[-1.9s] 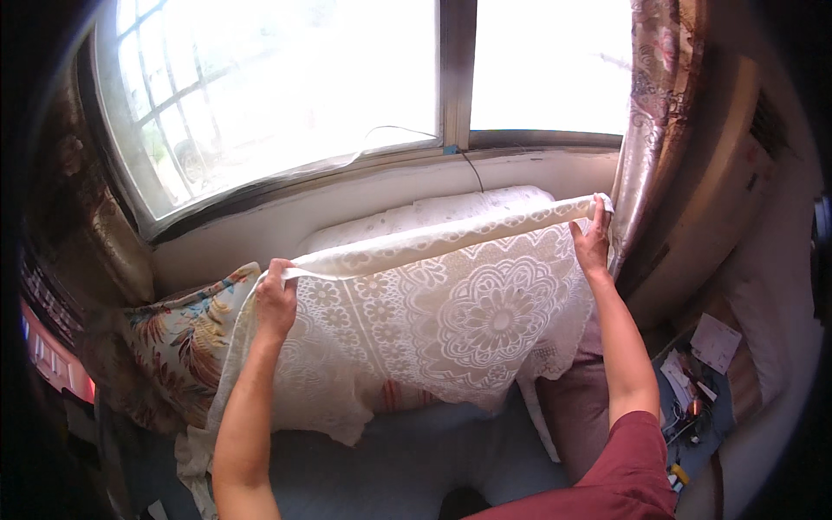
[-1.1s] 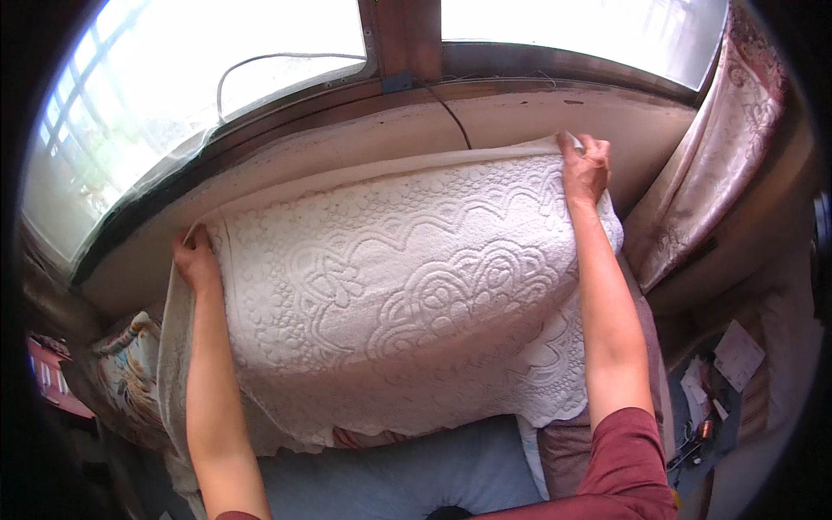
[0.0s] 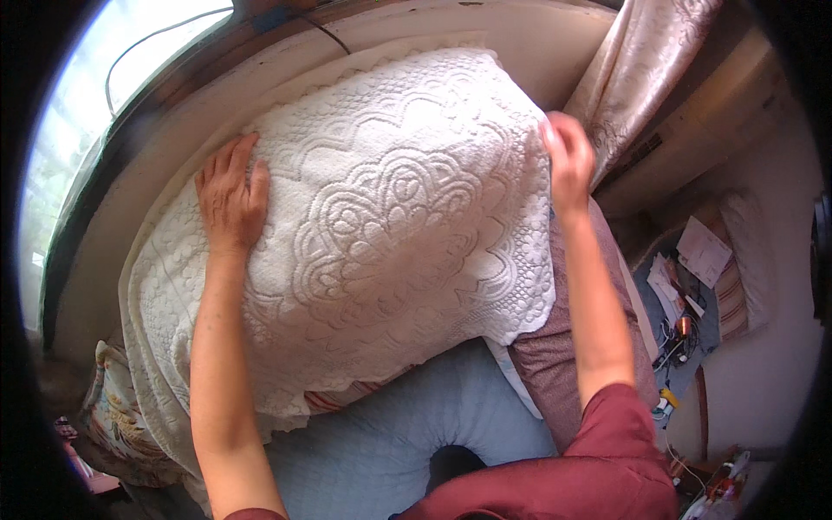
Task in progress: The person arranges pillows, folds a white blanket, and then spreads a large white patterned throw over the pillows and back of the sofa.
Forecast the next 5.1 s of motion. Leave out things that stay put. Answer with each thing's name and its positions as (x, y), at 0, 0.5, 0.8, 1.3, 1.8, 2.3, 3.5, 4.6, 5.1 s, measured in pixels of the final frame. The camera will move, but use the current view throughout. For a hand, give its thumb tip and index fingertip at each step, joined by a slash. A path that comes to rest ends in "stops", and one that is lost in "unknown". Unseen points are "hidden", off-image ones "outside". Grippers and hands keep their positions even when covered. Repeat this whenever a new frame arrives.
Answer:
white patterned quilted throw: (358, 247) (364, 242) (359, 247) (360, 243) (353, 252) (351, 238) (362, 253) (361, 266) (342, 254)
mauve cushion: (566, 351) (589, 325) (588, 330) (583, 328) (576, 322) (577, 328) (583, 332) (587, 342) (601, 343)
left hand: (257, 165)/(252, 135) (253, 162)/(247, 136) (255, 163)/(249, 135) (253, 162)/(246, 135) (247, 153)/(233, 142) unknown
right hand: (544, 134)/(544, 125) (528, 275)/(530, 268) (551, 266)/(539, 266) (526, 271)/(535, 274) (502, 285)/(511, 278) (497, 306)/(500, 298) (488, 282)/(499, 285) (512, 282)/(505, 270) (537, 240)/(532, 241)

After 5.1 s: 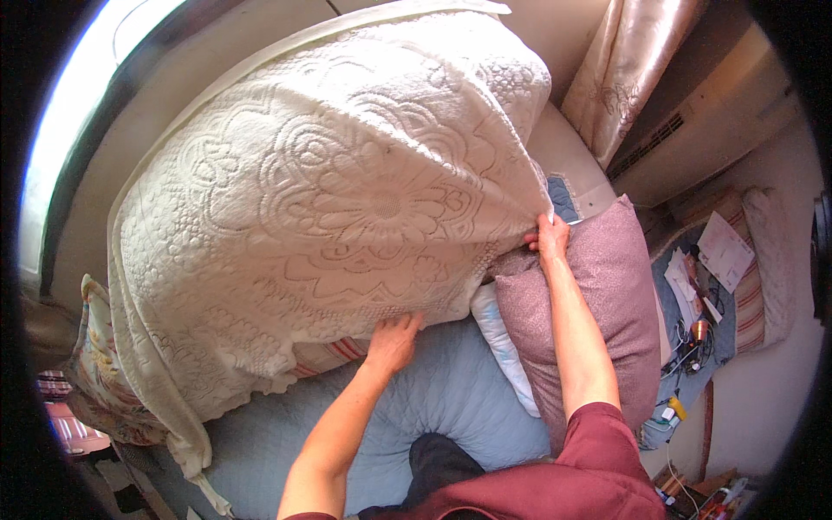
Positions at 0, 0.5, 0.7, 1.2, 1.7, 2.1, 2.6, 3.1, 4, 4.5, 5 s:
white patterned quilted throw: (331, 214) (330, 204) (321, 205) (320, 211) (324, 204) (345, 206) (314, 232) (285, 236) (225, 311) (206, 304) (211, 298)
left hand: (411, 336)/(417, 318) (406, 350)/(408, 339) (394, 323)/(398, 309) (377, 335)/(379, 323) (206, 133)/(193, 116) (207, 122)/(195, 114) (189, 119)/(190, 127) (225, 357)/(215, 347) (120, 410)/(114, 403) (107, 332)/(94, 318) (137, 314)/(120, 297)
right hand: (541, 213)/(537, 215) (547, 167)/(553, 163) (530, 132)/(533, 133) (493, 71)/(493, 56) (394, 9)/outside (474, 12)/outside (342, 110)/(353, 61) (273, 115)/(272, 80) (200, 181)/(192, 149) (204, 182)/(196, 147) (194, 180)/(186, 144)

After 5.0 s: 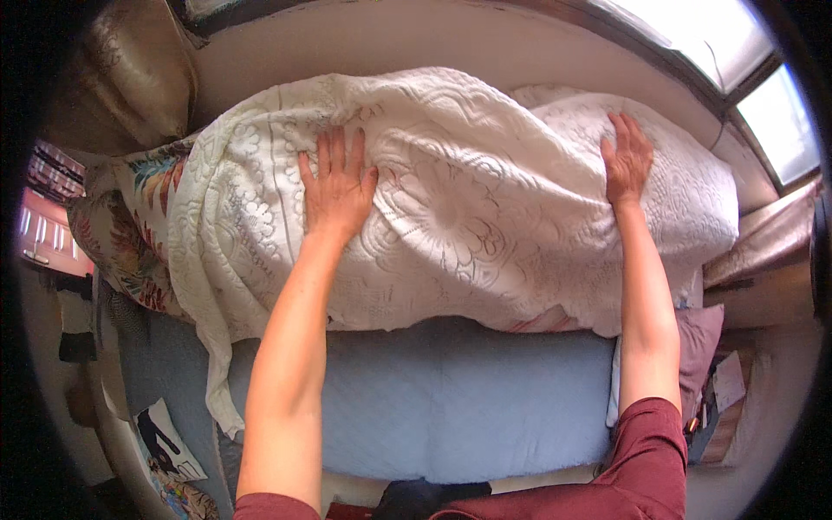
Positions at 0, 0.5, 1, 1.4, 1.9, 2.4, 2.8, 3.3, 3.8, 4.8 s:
white patterned quilted throw: (422, 208) (434, 212) (431, 211) (429, 211) (374, 212) (353, 221) (353, 221) (353, 221) (353, 221) (340, 242)
right hand: (603, 142)/(613, 114) (587, 154)/(612, 131) unknown

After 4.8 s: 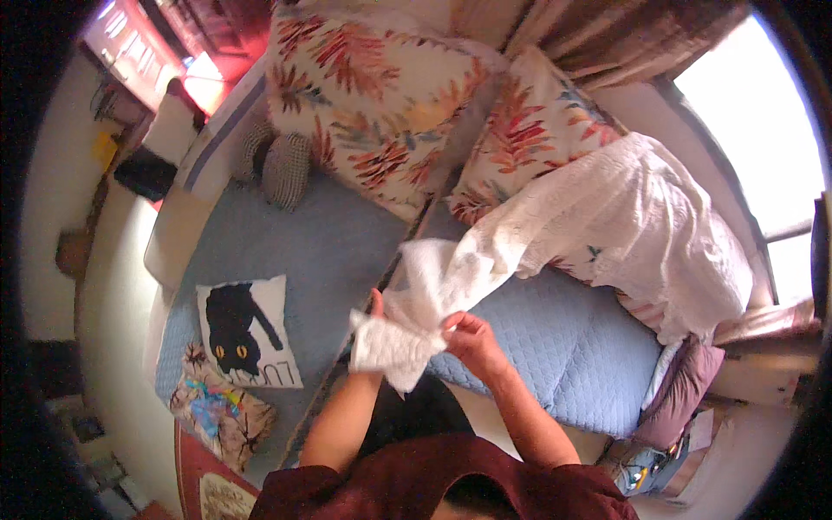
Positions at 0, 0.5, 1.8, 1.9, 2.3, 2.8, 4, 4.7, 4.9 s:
white patterned quilted throw: (578, 214) (564, 213) (558, 220) (539, 220) (567, 219) (580, 214) (471, 156) (456, 155) (452, 142)
left hand: (378, 289)/(423, 293) (336, 304)/(342, 305) (213, 220)/(238, 197) (165, 240)/(195, 195) (472, 386)/(480, 374) (434, 234)/(435, 232) (222, 67)/(219, 57) (238, 34)/(241, 35) (261, 7)/(258, 7)
right hand: (446, 334)/(446, 327) (405, 365)/(402, 355) (567, 241)/(557, 240) (531, 279)/(535, 263) (490, 283)/(484, 271) (402, 318)/(401, 295) (456, 49)/(462, 49) (455, 59)/(458, 57) (470, 39)/(473, 35)

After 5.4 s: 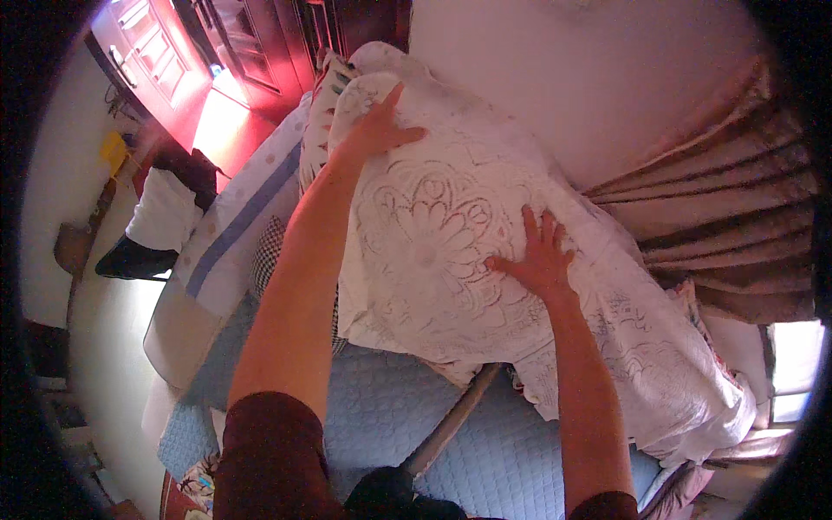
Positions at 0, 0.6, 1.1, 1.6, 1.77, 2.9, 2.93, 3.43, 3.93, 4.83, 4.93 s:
white patterned quilted throw: (526, 286) (517, 290) (520, 285) (516, 268) (519, 269) (573, 328) (573, 327) (609, 341) (599, 331) stops
checkered bow-shaped pillow: (269, 257) (295, 292) (245, 330) stops
left hand: (419, 129)/(401, 83) (332, 303)/(325, 303) (376, 263)/(357, 248) (293, 210)/(283, 208) (334, 133)/(316, 125) (482, 232)/(487, 196) (507, 240)/(511, 210) (644, 258)/(642, 243) (651, 253)/(627, 242) (662, 266)/(653, 254) (662, 237)/(660, 225)
right hand: (489, 263)/(530, 209) (495, 261)/(535, 204) (502, 261)/(542, 207) (477, 266)/(516, 207) (480, 267)/(517, 209) (680, 352)/(686, 343) (678, 353)/(684, 344) (707, 330)/(711, 324) (639, 341)/(664, 324) (649, 348)/(670, 327) (653, 350)/(675, 332)

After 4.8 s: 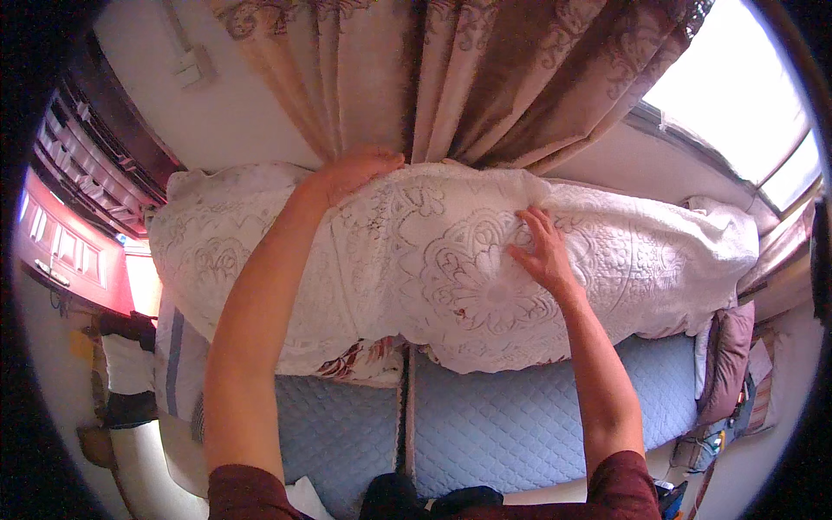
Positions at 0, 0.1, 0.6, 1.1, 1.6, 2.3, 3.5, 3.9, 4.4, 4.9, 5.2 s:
white patterned quilted throw: (462, 266) (460, 260) (444, 258) (428, 270) (483, 267) (585, 279) (617, 269) (618, 276) (624, 258) (602, 261) (603, 260)
left hand: (404, 173)/(406, 170) (394, 150)/(396, 141) (383, 224)/(373, 192) (358, 255)/(338, 221) (337, 260)/(327, 227) (527, 414)/(529, 387) (589, 286)/(569, 255) (593, 285)/(572, 258) (616, 249)/(607, 250) (591, 198)/(573, 181) (577, 169)/(571, 161)
right hand: (513, 248)/(523, 212) (516, 247)/(525, 214) (464, 237)/(482, 194) (463, 228)/(480, 189) (541, 465)/(541, 455) (552, 456)/(548, 444) (702, 220)/(699, 212) (700, 243)/(695, 241) (702, 214)/(710, 196) (634, 277)/(632, 248) (628, 275)/(625, 245)

